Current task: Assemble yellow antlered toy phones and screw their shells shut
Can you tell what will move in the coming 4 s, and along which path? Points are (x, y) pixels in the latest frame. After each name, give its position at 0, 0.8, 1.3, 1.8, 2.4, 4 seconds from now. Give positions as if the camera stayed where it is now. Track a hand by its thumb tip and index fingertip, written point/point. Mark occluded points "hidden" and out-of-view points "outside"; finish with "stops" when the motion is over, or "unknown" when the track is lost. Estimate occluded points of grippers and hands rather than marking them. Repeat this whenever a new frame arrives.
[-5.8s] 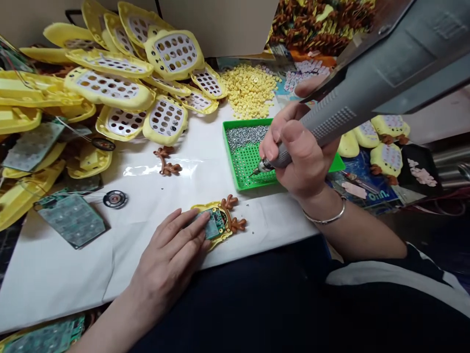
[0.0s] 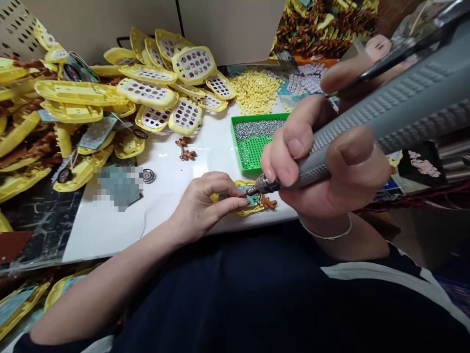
grey electric screwdriver: (382, 120) (419, 101) (440, 75) hidden (350, 105) hidden
left hand: (251, 199)/(244, 204) (262, 193)/(249, 192) (271, 186)/(255, 183) (266, 163)/(262, 166) (232, 209)/(227, 166) (230, 216)/(224, 183)

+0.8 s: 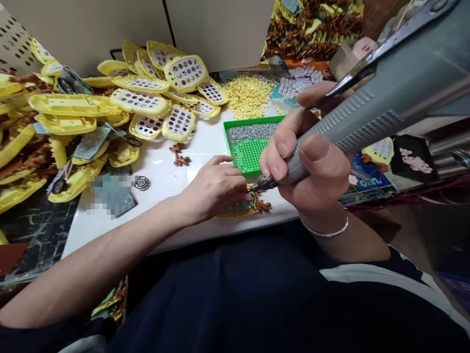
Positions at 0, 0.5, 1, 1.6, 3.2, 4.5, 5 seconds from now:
grey electric screwdriver: (375, 110) (392, 86) hidden (316, 115) hidden hidden outside
yellow front shell with keypad holes: (178, 124) (178, 124) (178, 124) (178, 124) (178, 124) (186, 121) (186, 117)
left hand: (253, 196)/(241, 195) (263, 189)/(248, 187) (257, 167)/(254, 169) (225, 213)/(219, 170) (224, 220)/(217, 188) (199, 125)/(190, 95) (196, 121)/(189, 101)
right hand: (301, 141)/(315, 99) (299, 131)/(312, 95) (293, 101)/(316, 73) (257, 128)/(283, 94) (211, 178)/(224, 135) outside/(452, 35) unknown

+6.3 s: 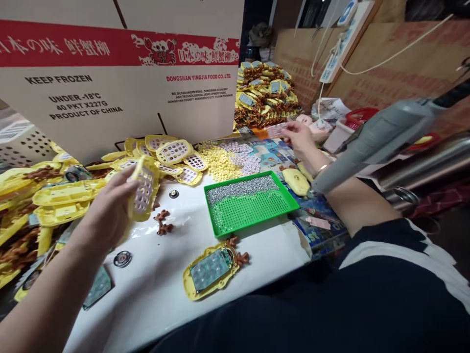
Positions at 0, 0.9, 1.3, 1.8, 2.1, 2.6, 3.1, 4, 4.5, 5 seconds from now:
yellow front shell with keypad holes: (143, 189) (134, 315) (117, 326) (99, 319) (87, 319) (105, 298) (105, 299) (72, 321) (74, 317) (77, 319)
pale lilac button keypad: (276, 130) (209, 237) (171, 235) (149, 268) (145, 272) (128, 282) (149, 268) (126, 276) (130, 274) (132, 274)
small yellow buttons: hidden hidden hidden hidden hidden hidden (211, 169) (149, 285) (130, 302) (136, 301)
left hand: (146, 180)/(148, 162) (145, 244)/(177, 235) (151, 255)/(181, 232) (142, 257)/(160, 242) (139, 262)/(163, 242) (116, 252)/(148, 232) (121, 251)/(159, 235) (85, 267)/(124, 245) (89, 265)/(131, 238) (89, 267)/(131, 237)
right hand: (277, 128)/(283, 129) (214, 239)/(218, 228) (172, 243)/(178, 222) (165, 263)/(150, 259) (149, 297)/(140, 288) (136, 283)/(135, 265) (210, 175)/(211, 172) (152, 285)/(158, 286) (141, 311)/(131, 304) (133, 306)/(140, 297)

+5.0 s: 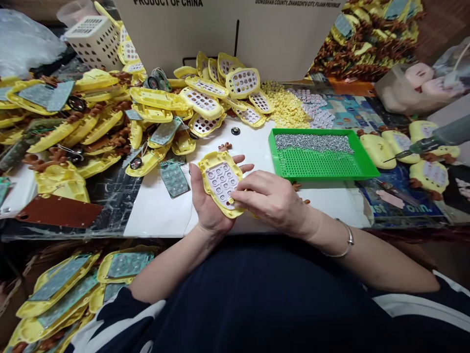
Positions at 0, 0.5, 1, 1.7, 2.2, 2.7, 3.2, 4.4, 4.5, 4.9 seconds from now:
yellow antlered back shell with circuit board: (279, 204) (279, 204) (279, 204) (279, 204) (318, 230) (307, 214) (275, 208) (263, 204) (264, 206) (270, 205)
yellow front shell with keypad holes: (223, 183) (220, 185) (226, 187) (252, 202) (274, 219) (266, 213) (266, 214) (262, 208) (262, 210) (269, 209)
pale lilac button keypad: (222, 180) (219, 183) (225, 185) (252, 199) (274, 216) (265, 210) hidden hidden hidden hidden
small yellow buttons: (233, 199) (228, 202) (234, 204) (253, 219) (270, 236) (268, 231) hidden hidden hidden hidden
left hand: (189, 164)/(227, 148) (187, 165)/(222, 150) (195, 165)/(233, 162) (235, 169)/(267, 178) (269, 183)/(299, 200) (253, 178)/(273, 182) (267, 181)/(282, 181) (264, 189)/(267, 178) (264, 192)/(267, 179) (269, 184)/(263, 179)
right hand: (235, 200)/(232, 198) (230, 222)/(227, 203) (240, 217)/(232, 209) (329, 230)/(321, 221) (331, 229)/(317, 215) (309, 216)/(301, 188) (267, 219)/(272, 181) (271, 193)/(264, 177) (272, 189)/(265, 180) (270, 187)/(272, 190)

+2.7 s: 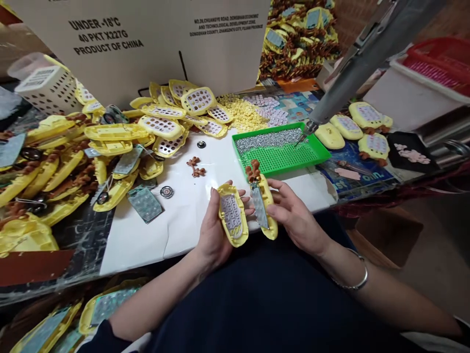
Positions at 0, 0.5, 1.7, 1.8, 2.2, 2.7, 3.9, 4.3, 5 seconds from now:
yellow antlered back shell with circuit board: (263, 206) (235, 208) (225, 207) (227, 209) (233, 206) (218, 198) (233, 212) (235, 212) (242, 223)
yellow front shell with keypad holes: (233, 215) (227, 216) (224, 211) (226, 213) (232, 210) (217, 202) (233, 215) (235, 216) (245, 227)
left hand: (214, 185)/(234, 184) (218, 186)/(239, 181) (220, 194)/(225, 182) (221, 196)/(226, 183) (225, 187)/(224, 184) (211, 181)/(208, 176) (229, 194)/(230, 203) (233, 197)/(238, 200) (245, 221)/(242, 227)
right hand: (263, 208)/(258, 184) (232, 220)/(229, 184) (228, 195)/(224, 181) (229, 191)/(227, 184) (226, 190)/(235, 192) (220, 199)/(224, 181) (231, 192)/(236, 193) (230, 198)/(238, 193) (238, 221)/(240, 213)

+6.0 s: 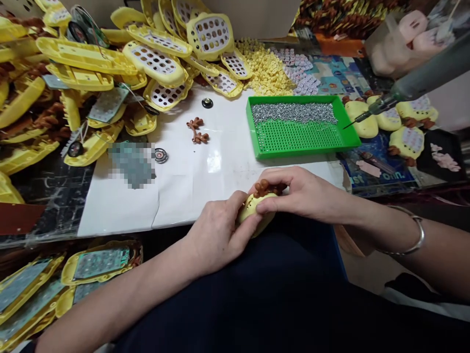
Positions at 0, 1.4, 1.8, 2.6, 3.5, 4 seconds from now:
yellow antlered back shell with circuit board: (256, 211) (245, 187) (234, 170) (235, 165) (224, 155) (228, 156)
yellow front shell with keypad holes: (256, 215) (244, 192) (233, 175) (232, 171) (223, 160) (228, 161)
left hand: (257, 213)/(248, 217) (243, 196)/(230, 175) (238, 181)/(219, 169) (230, 137)/(232, 141) (201, 129)/(224, 136) (209, 137)/(222, 139)
right hand: (252, 207)/(257, 204) (251, 187)/(253, 179) (251, 180)/(250, 170) (260, 169)/(253, 165) (226, 174)/(227, 149) (228, 172)/(227, 153)

